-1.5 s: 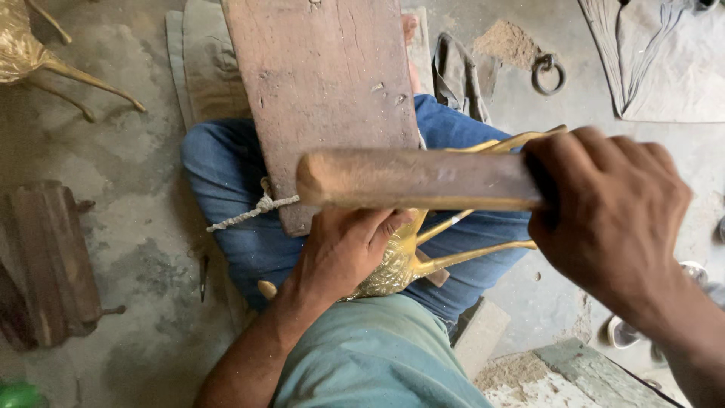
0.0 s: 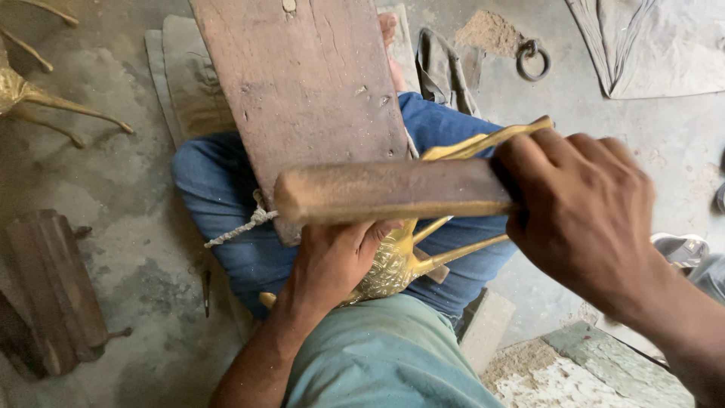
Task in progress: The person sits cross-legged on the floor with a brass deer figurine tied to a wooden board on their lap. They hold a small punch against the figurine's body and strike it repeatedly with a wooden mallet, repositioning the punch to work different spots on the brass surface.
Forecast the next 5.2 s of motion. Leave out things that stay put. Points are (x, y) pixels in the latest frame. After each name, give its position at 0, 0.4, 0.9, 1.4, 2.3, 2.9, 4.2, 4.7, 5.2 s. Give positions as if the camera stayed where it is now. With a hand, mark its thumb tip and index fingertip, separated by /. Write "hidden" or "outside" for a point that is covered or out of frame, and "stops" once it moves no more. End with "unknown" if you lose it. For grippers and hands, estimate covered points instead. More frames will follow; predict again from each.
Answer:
wooden bar mallet: (447, 188) (443, 173) (448, 178) (446, 184) (612, 225) (441, 185) (453, 209) (418, 202) (469, 205)
left hand: (395, 223)/(390, 204) (395, 224)/(390, 205) (394, 223)/(388, 205) (393, 226)/(387, 208) (372, 225)/(360, 204) (380, 228)/(370, 212) (369, 234)/(358, 225) (368, 235)/(363, 221) (375, 234)/(375, 218)
right hand: (514, 180)/(514, 155) (506, 178)/(506, 146) (508, 177)/(507, 146) (506, 182)/(506, 149) (534, 260)/(559, 247) (493, 226)/(528, 174) (472, 192)/(482, 154) (506, 214)/(506, 167) (502, 199)/(496, 169)

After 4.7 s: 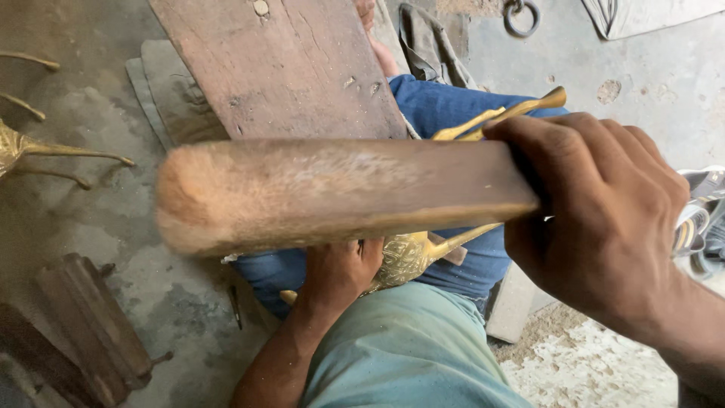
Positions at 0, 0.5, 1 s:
wooden bar mallet: (425, 185) (478, 179) (426, 171)
left hand: (380, 225)/(373, 212) (387, 223)/(385, 207) (393, 216)/(391, 202)
right hand: (518, 181)/(510, 133) (511, 167)/(500, 137) (510, 168)/(498, 134)

